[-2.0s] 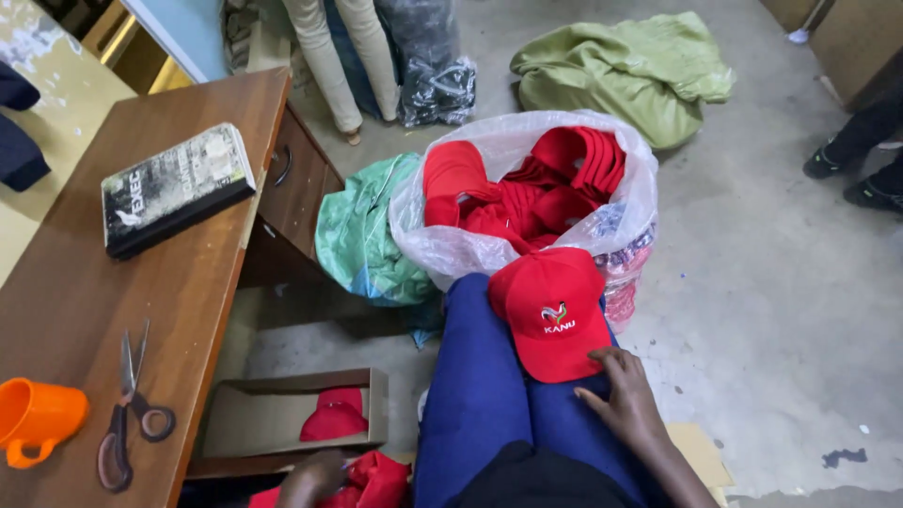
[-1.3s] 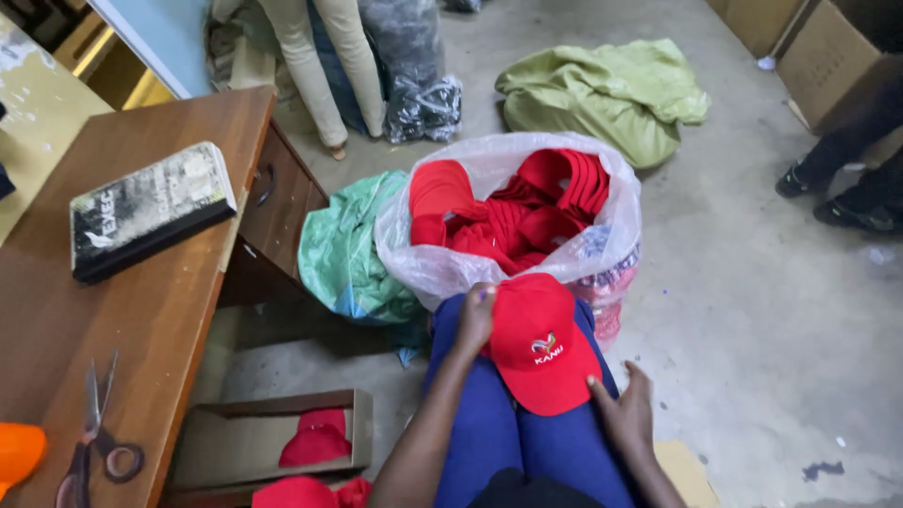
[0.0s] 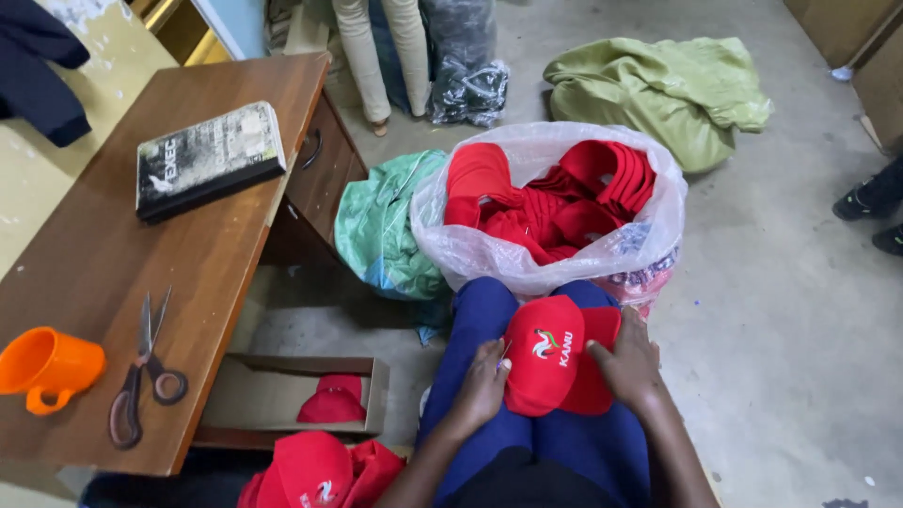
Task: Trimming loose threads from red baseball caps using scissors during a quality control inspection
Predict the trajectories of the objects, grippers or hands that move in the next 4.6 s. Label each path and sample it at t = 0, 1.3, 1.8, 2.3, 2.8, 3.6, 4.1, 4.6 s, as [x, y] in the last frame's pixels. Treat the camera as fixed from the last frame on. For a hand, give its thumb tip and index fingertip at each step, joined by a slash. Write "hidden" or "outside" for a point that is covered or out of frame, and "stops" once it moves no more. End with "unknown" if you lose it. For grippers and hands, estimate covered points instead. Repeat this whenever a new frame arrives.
red KANU baseball cap: [555, 356] [497, 363] stops
small purple thread snips: [502, 356] [495, 409] [459, 364] [476, 378] stops
left hand: [505, 360]/[502, 338] [490, 413]/[513, 392] [469, 380]/[455, 332] [481, 391]/[484, 365] [476, 391]/[483, 365] [476, 388]/[483, 361] [483, 396]/[489, 370] [479, 394]/[489, 370]
right hand: [589, 340]/[626, 304] [541, 328]/[525, 324] [522, 407]/[509, 360] [529, 408]/[511, 369] [526, 412]/[507, 371] [520, 417]/[507, 370] [532, 383]/[507, 365] [530, 387]/[502, 367]

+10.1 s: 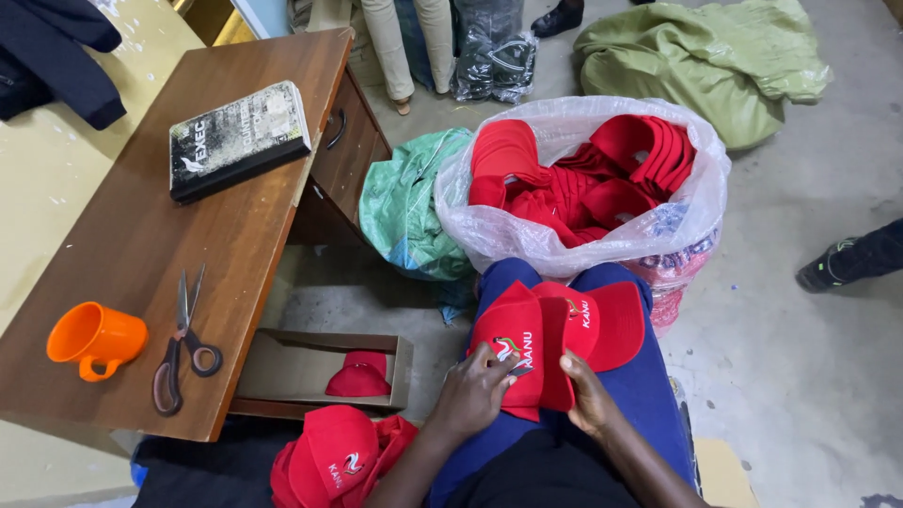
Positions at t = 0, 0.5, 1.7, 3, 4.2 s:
small purple thread snips: [511, 370] [512, 371] [505, 364] [499, 384] [490, 368]
left hand: [511, 379]/[517, 356] [513, 378]/[519, 357] [512, 374]/[521, 358] [525, 402]/[521, 355] [498, 379]/[503, 353]
right hand: [559, 359]/[531, 340] [558, 357]/[529, 343] [560, 359]/[531, 345] [557, 355]/[524, 348] [552, 384]/[536, 344]

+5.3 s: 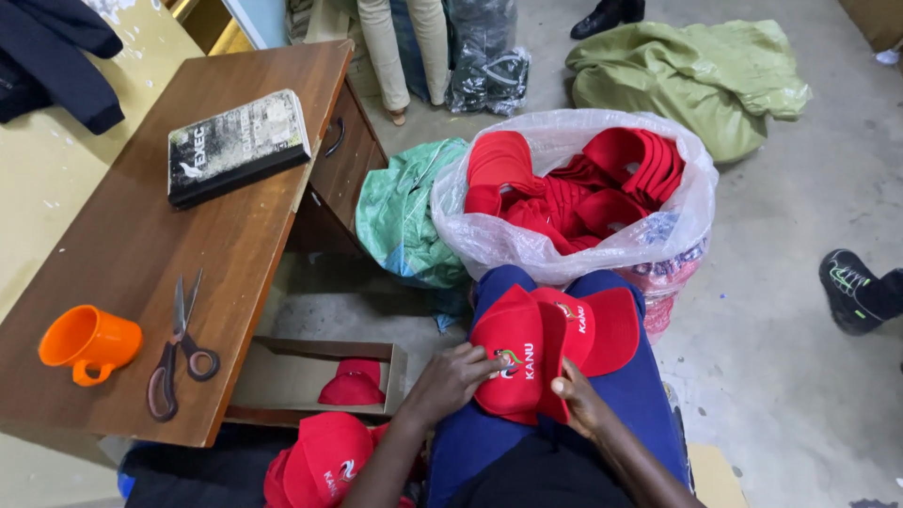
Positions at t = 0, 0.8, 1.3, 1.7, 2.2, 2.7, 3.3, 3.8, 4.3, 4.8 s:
red KANU baseball cap: [521, 356] [518, 358] [513, 355] [514, 355] [517, 358] [519, 358] [519, 360] [515, 358] [514, 356] [419, 390]
small purple thread snips: [497, 367] [499, 370] [476, 368] [476, 367] [477, 366] [481, 363] [483, 364] [455, 360] [445, 338] [367, 350]
left hand: [491, 373]/[510, 362] [493, 375]/[508, 360] [472, 375]/[480, 352] [474, 376]/[480, 351] [475, 372]/[483, 349] [477, 370]/[489, 353] [478, 367]/[484, 364] [470, 381]/[472, 330] [453, 329]/[456, 311] [381, 348]/[389, 336]
right hand: [553, 384]/[526, 348] [550, 396]/[529, 353] [550, 392]/[524, 352] [552, 398]/[528, 356] [553, 403]/[529, 359] [565, 405]/[532, 367] [565, 410]/[527, 373] [556, 372]/[525, 358] [564, 375]/[535, 358] [526, 411]/[513, 391]

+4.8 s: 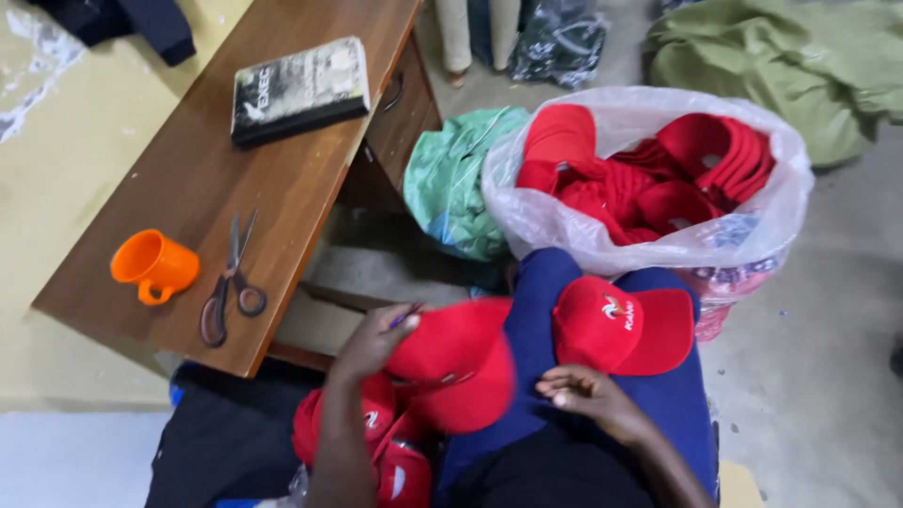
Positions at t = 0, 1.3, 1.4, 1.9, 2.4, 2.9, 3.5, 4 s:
red KANU baseball cap: [451, 364] [363, 405] stops
red KANU baseball cap: [621, 327] [604, 343] [594, 347] [563, 359] stops
small purple thread snips: [404, 317] [527, 323] [522, 329] [525, 357] [519, 367] stops
left hand: [418, 318]/[427, 306] [540, 323]/[542, 297] [533, 326]/[538, 300] [525, 369]/[535, 337] [510, 376]/[522, 348] stops
right hand: [556, 400]/[545, 378] [669, 375]/[621, 350] [647, 385]/[606, 348] [603, 374]/[568, 342] [600, 375]/[566, 341] [597, 379]/[567, 341] [612, 376]/[569, 347] [608, 382]/[567, 348]

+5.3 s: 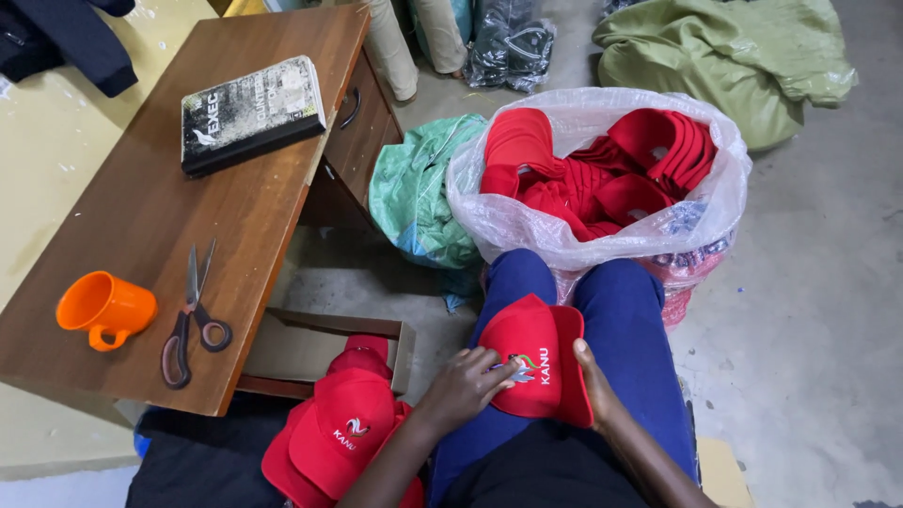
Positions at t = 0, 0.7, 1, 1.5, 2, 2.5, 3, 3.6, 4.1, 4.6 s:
small purple thread snips: [508, 373] [514, 372] [517, 371] [518, 367] [519, 369] [511, 366] [528, 388] [529, 388] [533, 380] [527, 380]
left hand: [509, 383]/[516, 363] [513, 383]/[523, 365] [512, 376]/[523, 368] [510, 377]/[522, 363] [508, 376]/[522, 364] [506, 374]/[519, 363] [531, 397]/[532, 373] [530, 396]/[533, 374] [532, 391]/[537, 371] [518, 390]/[534, 370]

